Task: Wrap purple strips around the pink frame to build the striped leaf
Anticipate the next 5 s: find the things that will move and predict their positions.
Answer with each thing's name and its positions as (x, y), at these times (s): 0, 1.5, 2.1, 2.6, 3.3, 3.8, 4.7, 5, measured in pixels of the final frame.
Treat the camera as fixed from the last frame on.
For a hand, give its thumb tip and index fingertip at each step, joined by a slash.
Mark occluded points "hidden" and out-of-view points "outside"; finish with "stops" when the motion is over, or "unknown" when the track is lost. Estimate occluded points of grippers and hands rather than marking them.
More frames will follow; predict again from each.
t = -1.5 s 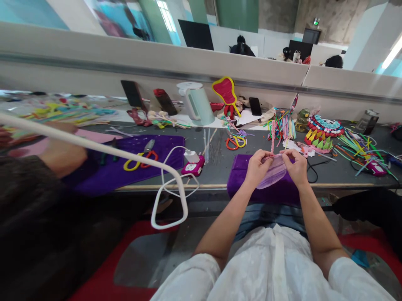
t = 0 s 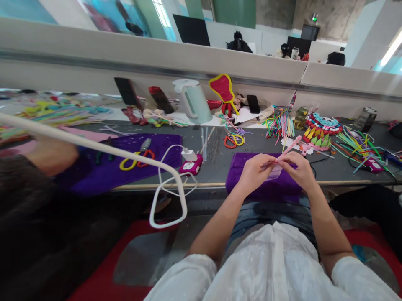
purple and pink striped pipe-cleaner leaf: (274, 171) (261, 150) (264, 154) (268, 152) (270, 133) (259, 116) (257, 121) (259, 120)
left hand: (275, 165)/(278, 162) (257, 165)/(252, 159) (257, 161)/(258, 159) (270, 169)/(267, 164) (270, 150)/(267, 145) (259, 128)/(258, 129) (258, 131)/(256, 131) (257, 131)/(255, 132)
right hand: (281, 163)/(278, 162) (277, 161)/(279, 162) (280, 166)/(279, 169) (278, 168)/(277, 171) (277, 151)/(276, 152) (266, 125)/(266, 130) (261, 129)/(261, 130) (261, 130)/(261, 131)

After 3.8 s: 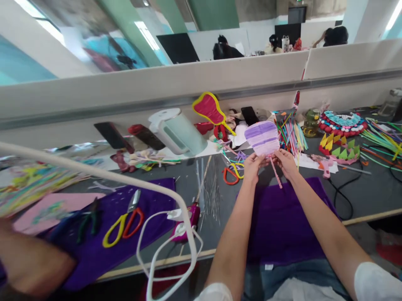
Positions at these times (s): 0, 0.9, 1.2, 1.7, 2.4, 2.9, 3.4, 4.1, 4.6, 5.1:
left hand: (266, 155)/(264, 154) (265, 158)/(262, 156) (264, 157)/(261, 158) (264, 157)/(261, 160) (261, 158)/(261, 160) (261, 157)/(260, 156) (264, 157)/(264, 157) (262, 156)/(261, 158) (260, 157)/(256, 154) (263, 156)/(264, 157)
right hand: (275, 151)/(275, 155) (269, 153)/(269, 154) (268, 154)/(269, 155) (269, 154)/(270, 154) (266, 157)/(266, 156) (267, 155)/(268, 156) (269, 154)/(272, 155) (268, 154)/(269, 155) (266, 156)/(268, 156) (265, 155)/(266, 156)

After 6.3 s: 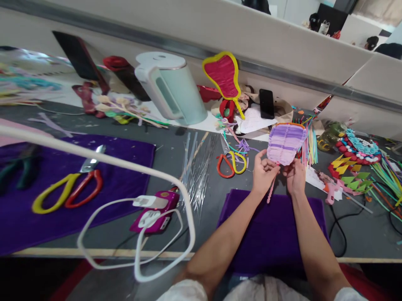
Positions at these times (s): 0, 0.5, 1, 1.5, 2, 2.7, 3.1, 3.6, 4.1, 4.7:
purple and pink striped pipe-cleaner leaf: (285, 145) (279, 142) (278, 142) (275, 142) (273, 140) (273, 141) (280, 143) (283, 144) (283, 143) (276, 141)
left hand: (281, 167)/(267, 151) (279, 164)/(277, 163) (279, 166)/(277, 163) (279, 165)/(277, 162) (279, 165)/(276, 163) (278, 165)/(276, 164) (279, 169)/(279, 168) (281, 170)/(281, 168) (283, 171)/(282, 168) (281, 166)/(279, 164)
right hand: (294, 160)/(289, 161) (287, 162)/(286, 161) (284, 166)/(281, 165) (287, 163)/(286, 164) (285, 163)/(284, 162) (285, 163)/(284, 164) (283, 164)/(283, 167) (286, 164)/(290, 161) stops

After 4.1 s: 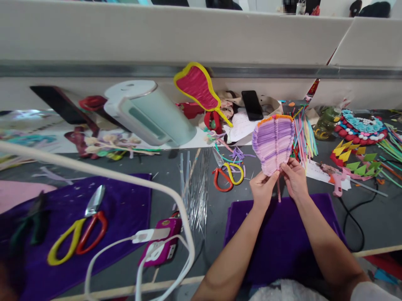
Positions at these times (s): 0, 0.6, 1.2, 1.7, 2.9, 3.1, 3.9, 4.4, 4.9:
purple and pink striped pipe-cleaner leaf: (274, 144) (266, 143) (269, 144) (269, 143) (263, 146) (264, 146) (264, 146) (265, 147) (268, 148)

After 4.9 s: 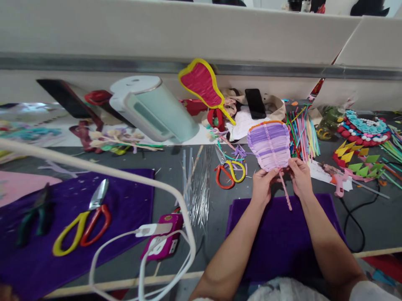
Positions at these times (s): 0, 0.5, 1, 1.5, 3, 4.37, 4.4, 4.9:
left hand: (279, 169)/(279, 167) (279, 169)/(278, 167) (277, 171)/(273, 165) (276, 171)/(273, 167) (277, 169)/(271, 164) stops
right hand: (290, 160)/(288, 163) (290, 160)/(287, 161) (284, 165)/(283, 163) (286, 165)/(284, 165) (281, 166)/(284, 166) (282, 166)/(281, 168) stops

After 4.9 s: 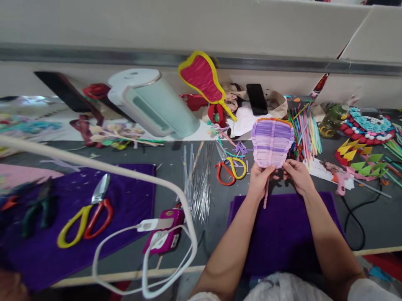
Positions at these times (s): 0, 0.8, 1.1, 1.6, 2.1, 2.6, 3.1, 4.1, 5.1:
purple and pink striped pipe-cleaner leaf: (272, 143) (271, 143) (275, 145) (267, 142) (264, 145) (269, 142) (279, 143) (277, 152) (272, 142)
left hand: (276, 165)/(271, 160) (276, 165)/(272, 162) (279, 167)/(277, 165) (279, 166)/(275, 164) (277, 164)/(269, 161) (280, 166)/(274, 162) (277, 164)/(263, 151) (275, 167)/(274, 157) (275, 165)/(274, 162)
right hand: (283, 164)/(283, 167) (284, 165)/(283, 166) (283, 167)/(284, 168) (284, 163)/(284, 165) (286, 160)/(283, 161) (286, 161)/(285, 163) (288, 162)/(288, 159) (292, 157)/(291, 160) (285, 162)/(284, 162)

